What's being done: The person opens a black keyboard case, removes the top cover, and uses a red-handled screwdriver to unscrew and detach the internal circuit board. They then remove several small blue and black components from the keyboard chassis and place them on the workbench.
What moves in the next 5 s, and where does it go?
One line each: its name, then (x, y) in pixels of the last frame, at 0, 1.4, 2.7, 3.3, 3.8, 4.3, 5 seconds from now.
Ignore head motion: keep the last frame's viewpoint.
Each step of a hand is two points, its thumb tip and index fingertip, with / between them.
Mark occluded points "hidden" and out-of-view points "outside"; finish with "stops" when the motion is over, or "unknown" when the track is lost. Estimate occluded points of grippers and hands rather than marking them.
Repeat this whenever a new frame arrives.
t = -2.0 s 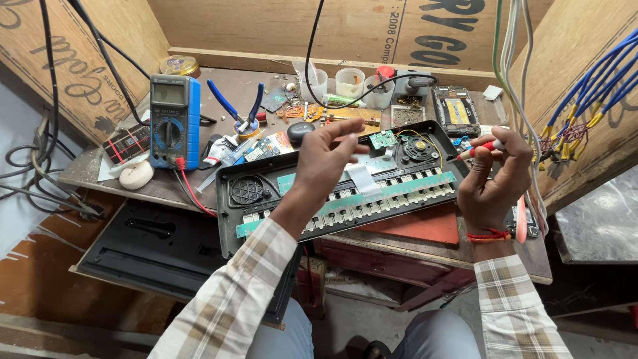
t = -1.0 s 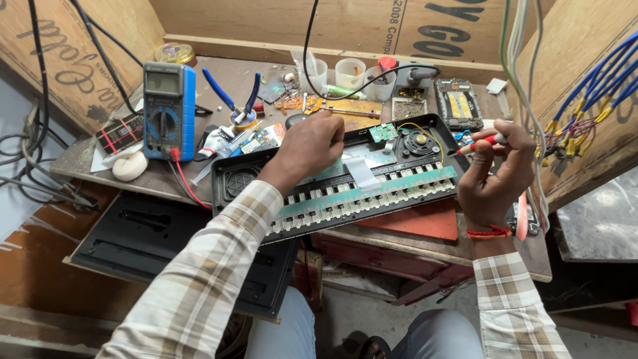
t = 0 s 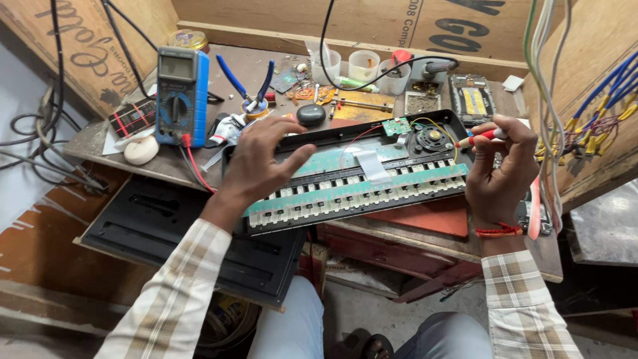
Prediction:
red-handled screwdriver: (474, 140) (440, 131) (423, 142) (410, 144) stops
open black toy keyboard chassis: (349, 175) (346, 194) (337, 194) (328, 193) (328, 190) (328, 191) (326, 196)
left hand: (312, 155)/(300, 136) (181, 149)/(220, 144) (251, 217)/(234, 176) (272, 228)/(256, 167) (273, 226)/(258, 166) (271, 229)/(257, 169) (269, 232)/(256, 169)
right hand: (479, 130)/(494, 123) (443, 122)/(457, 101) (427, 135)/(438, 106) (414, 135)/(428, 108) (414, 133)/(424, 100) (408, 142)/(418, 99) (401, 147)/(415, 98)

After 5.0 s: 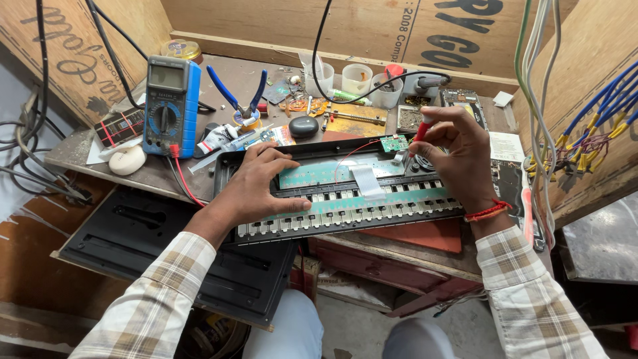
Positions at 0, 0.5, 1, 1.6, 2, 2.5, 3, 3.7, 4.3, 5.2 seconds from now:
red-handled screwdriver: (416, 143) (411, 142) (409, 146) (400, 146) (401, 144) (401, 143) (404, 143) (411, 145) (419, 138) (432, 129)
open black toy keyboard chassis: (346, 189) (340, 190) (336, 193) (329, 192) (329, 190) (330, 190) (330, 191) (336, 193) (326, 192) (326, 192)
left hand: (307, 212)/(293, 165) (304, 214)/(290, 167) (298, 217)/(285, 170) (287, 215)/(276, 168) (288, 215)/(276, 168) (288, 216)/(277, 168) (290, 216)/(278, 168) (295, 214)/(284, 164) (390, 174)/(394, 169) (394, 167)/(395, 165)
right hand: (410, 147)/(421, 112) (405, 152)/(414, 114) (402, 152)/(411, 119) (396, 149)/(403, 118) (393, 147)/(404, 117) (395, 147)/(399, 115) (398, 146)/(410, 115) (412, 146)/(410, 106) (423, 137)/(426, 101) (438, 128)/(444, 101)

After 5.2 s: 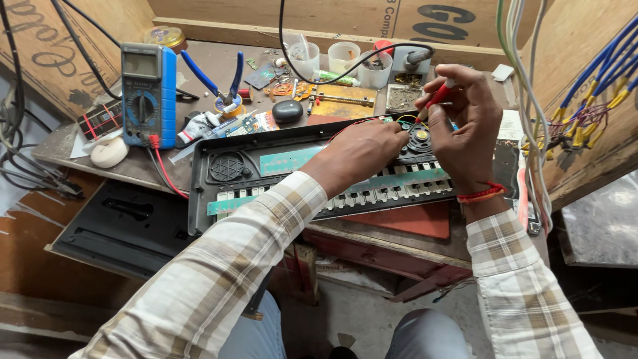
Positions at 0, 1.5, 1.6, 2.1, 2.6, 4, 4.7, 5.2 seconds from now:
red-handled screwdriver: (430, 105) (445, 103) (442, 103) (398, 101) (301, 95) (297, 123) (234, 140) (228, 145)
open black toy keyboard chassis: (327, 174) (327, 174) (327, 174) (327, 174) (316, 180) (322, 177) stops
left hand: (393, 147)/(395, 144) (166, 309)/(167, 304) (163, 309)/(164, 302) (98, 279)/(80, 272) (246, 254)/(208, 160) (256, 256)/(226, 153) (250, 265)/(232, 161) (247, 271)/(231, 166)
right hand: (435, 104)/(441, 74) (466, 99)/(454, 92) (461, 95)/(449, 88) (399, 96)/(425, 59) (296, 100)/(315, 59) (295, 118)/(318, 85) (233, 134)/(239, 106) (225, 140)/(231, 110)

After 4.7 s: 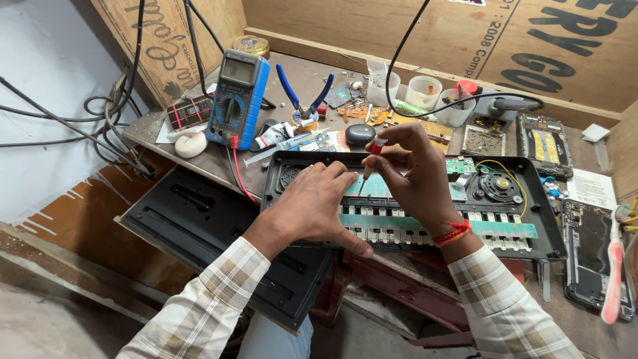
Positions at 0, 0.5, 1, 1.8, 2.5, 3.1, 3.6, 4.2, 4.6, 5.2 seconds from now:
red-handled screwdriver: (372, 162) (370, 165) (367, 171) (361, 175) (356, 177) (353, 179) (353, 178) (357, 177) (357, 179) (363, 182)
open black toy keyboard chassis: (409, 203) (408, 206) (410, 209) (406, 212) (401, 215) (400, 215) (401, 216) (404, 217) stops
left hand: (365, 262)/(351, 176) (362, 267)/(349, 179) (364, 270)/(351, 183) (359, 271)/(351, 187) (355, 276)/(346, 183) (354, 281)/(348, 185) (353, 281)/(346, 186) (354, 285)/(347, 187) (356, 281)/(349, 189) (359, 286)/(349, 189)
right hand: (372, 157)/(384, 137) (368, 161)/(381, 140) (363, 174)/(374, 149) (351, 185)/(370, 154) (351, 184)/(362, 154) (348, 189)/(361, 157) (346, 192)/(362, 158) (347, 189)/(365, 157) (348, 191)/(363, 159) (354, 189)/(371, 161)

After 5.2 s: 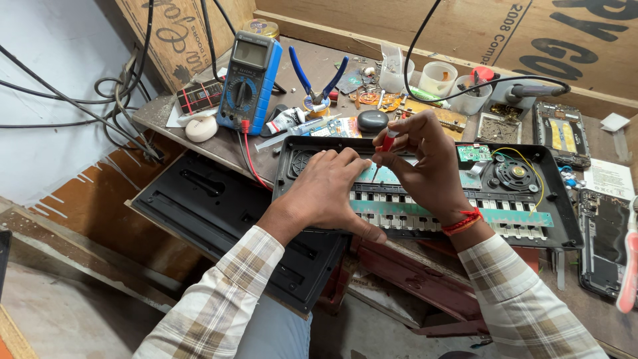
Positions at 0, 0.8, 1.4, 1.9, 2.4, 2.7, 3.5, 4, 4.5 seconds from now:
red-handled screwdriver: (384, 151) (384, 154) (389, 156) (388, 157) (384, 157) (387, 156) (393, 156) (397, 156) (405, 155)
left hand: (378, 250)/(367, 163) (379, 253)/(367, 166) (382, 254)/(370, 167) (381, 256)/(369, 169) (379, 258)/(368, 168) (381, 257)/(370, 168) (373, 190)/(373, 174) (370, 189)/(381, 169) (379, 186)/(380, 180)
right hand: (375, 158)/(393, 131) (382, 155)/(395, 133) (385, 156)/(399, 135) (385, 161)/(398, 136) (381, 162)/(391, 135) (379, 162)/(395, 133) (385, 162)/(402, 133) (388, 159)/(403, 134) (406, 154)/(421, 134)

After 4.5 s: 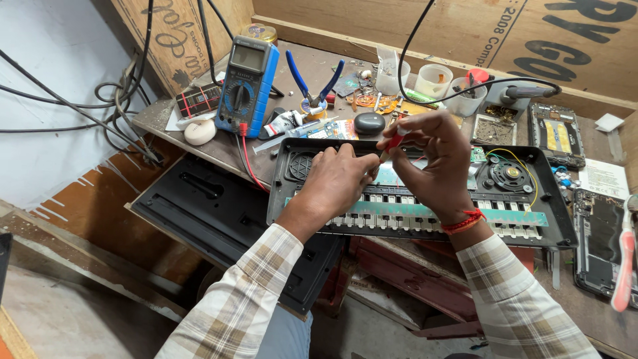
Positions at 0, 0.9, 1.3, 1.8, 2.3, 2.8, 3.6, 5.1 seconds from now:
red-handled screwdriver: (390, 148) (421, 132) (417, 132) (367, 151) (354, 156) (354, 158) (332, 153) (323, 150)
left hand: (368, 181)/(369, 175) (276, 265)/(275, 262) (274, 273)/(275, 268) (292, 233)/(287, 234) (322, 182)/(327, 180) (322, 180)/(327, 178) (324, 179)/(325, 163) (319, 176)/(320, 157)
right hand: (392, 147)/(405, 126) (425, 128)/(448, 117) (423, 127)/(444, 117) (378, 147)/(393, 127) (366, 155)/(378, 137) (363, 157)/(375, 140) (329, 160)/(332, 138) (322, 152)/(327, 138)

